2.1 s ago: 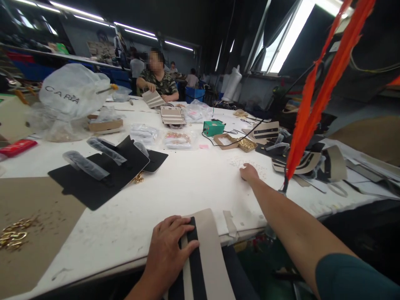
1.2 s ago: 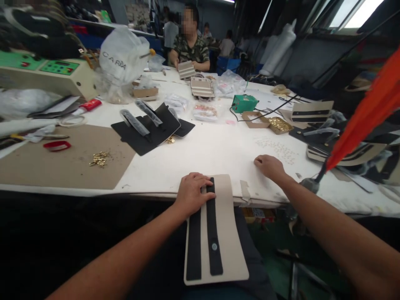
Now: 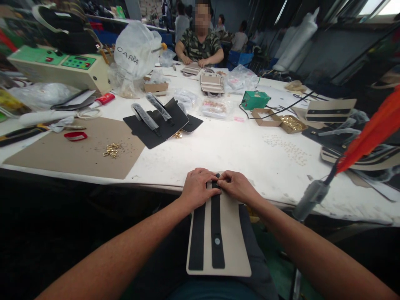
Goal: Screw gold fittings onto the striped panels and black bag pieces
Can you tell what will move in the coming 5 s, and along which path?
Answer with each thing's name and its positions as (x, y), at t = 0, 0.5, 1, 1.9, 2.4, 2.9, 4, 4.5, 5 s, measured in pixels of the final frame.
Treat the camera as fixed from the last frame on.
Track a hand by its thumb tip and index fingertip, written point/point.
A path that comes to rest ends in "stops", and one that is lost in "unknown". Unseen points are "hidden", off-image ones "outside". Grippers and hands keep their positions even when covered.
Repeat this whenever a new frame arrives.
black bag panel with striped beige back and wrapped handle: (217, 229) (218, 226) (218, 225) (217, 227) (217, 227) (217, 227) (218, 227) (219, 227) (219, 221)
gray electric screwdriver on orange strap: (309, 200) (312, 199) (315, 188) (254, 159) (249, 159) hidden (248, 150) (265, 153) (303, 201)
right hand: (220, 181)/(221, 184) (301, 201)/(319, 198) (285, 181)/(287, 179) (222, 159)/(224, 166) (216, 163)/(221, 173) unknown

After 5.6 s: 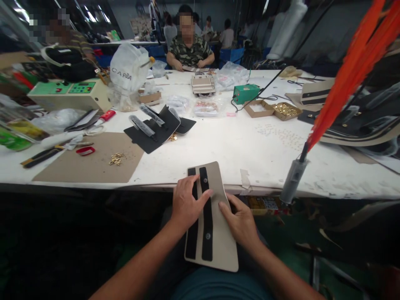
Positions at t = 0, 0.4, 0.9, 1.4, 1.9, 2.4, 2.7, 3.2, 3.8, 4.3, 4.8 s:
black bag panel with striped beige back and wrapped handle: (211, 218) (183, 197) (193, 206) (190, 209) (185, 211) (209, 193) (201, 199) (194, 207) (205, 211) outside outside
left hand: (208, 190)/(201, 178) (196, 196)/(195, 185) (191, 191)/(196, 178) (193, 186)/(200, 178) (190, 187)/(198, 181) (199, 189)/(209, 186) (200, 190)/(207, 185) (199, 191)/(206, 187) (201, 196)/(208, 192) unknown
right hand: (220, 203)/(216, 195) (199, 229)/(187, 218) (211, 197)/(213, 190) (210, 191)/(205, 187) (213, 193)/(206, 184) (228, 169)/(225, 173) (228, 181)/(234, 171) (214, 206)/(210, 203) (229, 199)/(229, 181) (399, 237)/(366, 229) (325, 161)/(319, 167)

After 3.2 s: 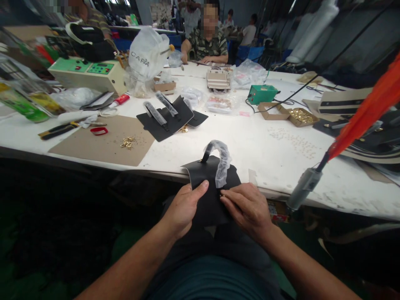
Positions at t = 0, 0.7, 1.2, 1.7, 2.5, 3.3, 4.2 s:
black bag panel with striped beige back and wrapped handle: (214, 193) (224, 198) outside outside hidden hidden hidden
black bag panel with striped beige back and wrapped handle: (174, 111) (174, 111) (174, 111) (174, 111) (171, 115) (153, 208) (149, 208)
right hand: (224, 198)/(221, 195) (240, 194)/(240, 177) outside/(378, 242) (350, 168)/(339, 174) (177, 114)/(183, 117) unknown

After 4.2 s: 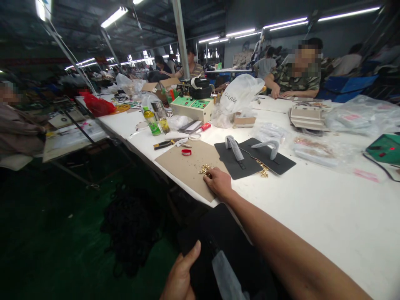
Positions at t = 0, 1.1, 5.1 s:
black bag panel with striped beige back and wrapped handle: (225, 262) (292, 299) outside
left hand: (202, 241)/(203, 231) (285, 269)/(277, 249) (330, 254)/(311, 211)
right hand: (205, 176)/(206, 176) (341, 274)/(323, 257) (350, 268)/(339, 263)

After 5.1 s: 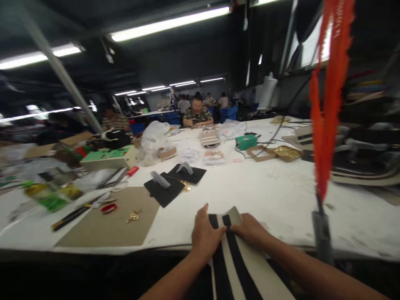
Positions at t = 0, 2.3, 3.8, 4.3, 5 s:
gray electric screwdriver on orange strap: (323, 238) (323, 238) hidden hidden (304, 225)
black bag panel with striped beige back and wrapped handle: (241, 262) (243, 257) (229, 229) (239, 247) (250, 267)
small silver washer screw: hidden hidden hidden (231, 238) (232, 227)
left hand: (224, 227)/(211, 206) (237, 240)/(233, 228) (238, 246)/(233, 229) (239, 246)/(233, 230) (237, 234)/(233, 222)
right hand: (234, 228)/(233, 229) (254, 210)/(254, 212) (227, 232)/(233, 237) unknown

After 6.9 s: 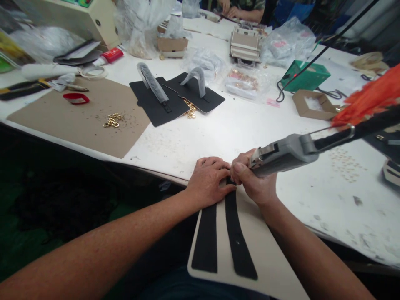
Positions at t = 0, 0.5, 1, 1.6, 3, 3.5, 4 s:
gray electric screwdriver on orange strap: (324, 155) outside (361, 267) outside stops
black bag panel with striped beige back and wrapped handle: (238, 238) (236, 219) (236, 207) (250, 276) hidden hidden (214, 238)
small gold fitting: hidden hidden hidden hidden hidden (177, 178) (242, 242)
left hand: (235, 186)/(233, 178) (235, 188)/(236, 175) (236, 188)/(237, 176) (171, 227)/(216, 210) unknown

